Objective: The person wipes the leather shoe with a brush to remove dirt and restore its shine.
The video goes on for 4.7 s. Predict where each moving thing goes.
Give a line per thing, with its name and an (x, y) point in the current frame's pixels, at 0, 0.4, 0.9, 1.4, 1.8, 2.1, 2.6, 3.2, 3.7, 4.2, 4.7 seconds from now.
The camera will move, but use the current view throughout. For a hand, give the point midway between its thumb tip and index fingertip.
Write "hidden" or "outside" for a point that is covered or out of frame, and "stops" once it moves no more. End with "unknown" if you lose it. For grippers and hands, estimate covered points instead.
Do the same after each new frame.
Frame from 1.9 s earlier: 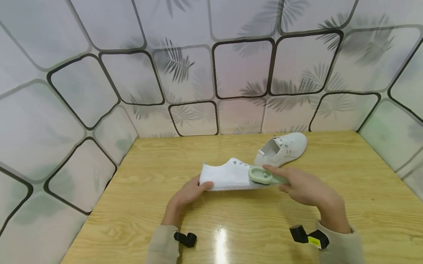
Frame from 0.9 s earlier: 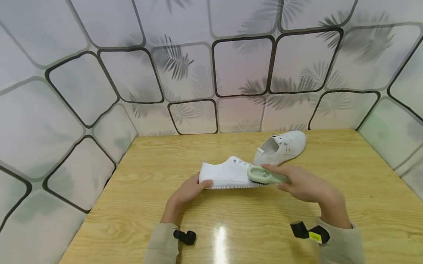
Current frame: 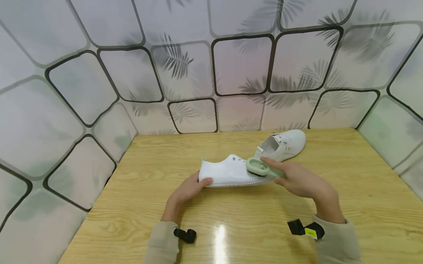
white leather shoe: (235, 172) (235, 173) (235, 172) (235, 172) (236, 173) (237, 176) (239, 180) (240, 184) stops
pale green shoe brush: (267, 170) (277, 170) (278, 170) (282, 170) (286, 171) (280, 173) (285, 179) (292, 183) (295, 184) stops
left hand: (211, 173) (212, 174) (212, 174) (212, 174) (212, 175) (212, 181) (212, 186) stops
right hand: (267, 169) (275, 169) (276, 170) (280, 169) (283, 170) (279, 172) (285, 180) (292, 190) (296, 194) (299, 196) (302, 198)

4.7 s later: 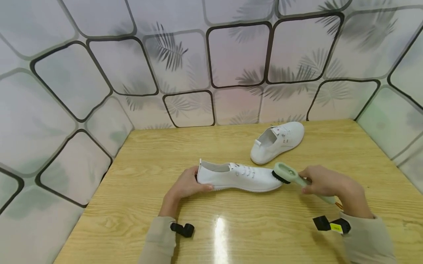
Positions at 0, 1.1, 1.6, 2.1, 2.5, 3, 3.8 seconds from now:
pale green shoe brush: (296, 178) (291, 172) (292, 172) (282, 170) (274, 171) (276, 172) (273, 177)
right hand: (299, 190) (296, 185) (295, 185) (283, 182) (274, 178) (276, 181) (276, 188)

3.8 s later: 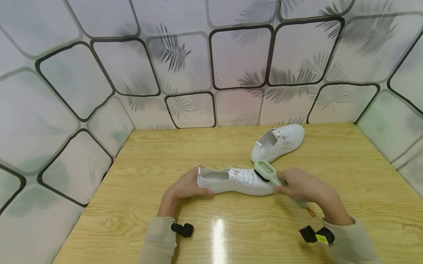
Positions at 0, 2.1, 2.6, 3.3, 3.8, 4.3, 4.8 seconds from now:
pale green shoe brush: (274, 178) (287, 183) (290, 181) (280, 185) (280, 185) (284, 177) (279, 174)
left hand: (212, 184) (211, 187) (211, 185) (211, 177) (210, 168) stops
right hand: (276, 189) (284, 186) (289, 185) (283, 188) (281, 188) (285, 179) (280, 177)

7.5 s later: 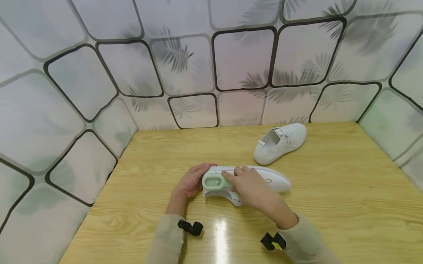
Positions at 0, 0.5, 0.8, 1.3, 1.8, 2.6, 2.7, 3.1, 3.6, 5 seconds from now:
pale green shoe brush: (223, 183) (224, 185) (228, 184) (225, 186) (230, 182) (224, 183) (231, 181) (225, 185) (233, 182) (242, 183)
left hand: (214, 165) (213, 167) (209, 167) (206, 170) stops
right hand: (229, 181) (229, 184) (230, 184) (226, 186) (231, 182) (229, 182) (234, 181) (231, 183) (237, 181) (242, 183)

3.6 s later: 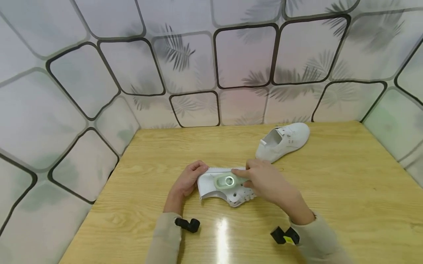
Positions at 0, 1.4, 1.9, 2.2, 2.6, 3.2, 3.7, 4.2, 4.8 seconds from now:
pale green shoe brush: (235, 180) (244, 182) (246, 180) (230, 182) (241, 179) (243, 178) (242, 179) (247, 181) (243, 181)
right hand: (239, 179) (244, 181) (246, 180) (236, 181) (242, 179) (245, 179) (244, 181) stops

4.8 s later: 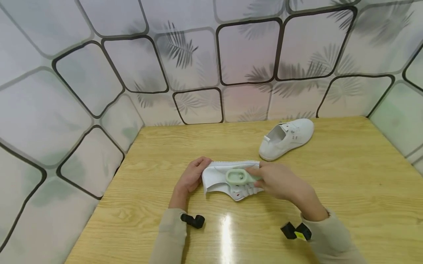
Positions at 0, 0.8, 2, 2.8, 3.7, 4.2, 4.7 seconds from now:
pale green shoe brush: (247, 177) (262, 175) (253, 171) (255, 173) (250, 171) (246, 167) (244, 169)
right hand: (251, 178) (262, 176) (258, 170) (256, 170) (255, 170) (253, 167) (250, 168)

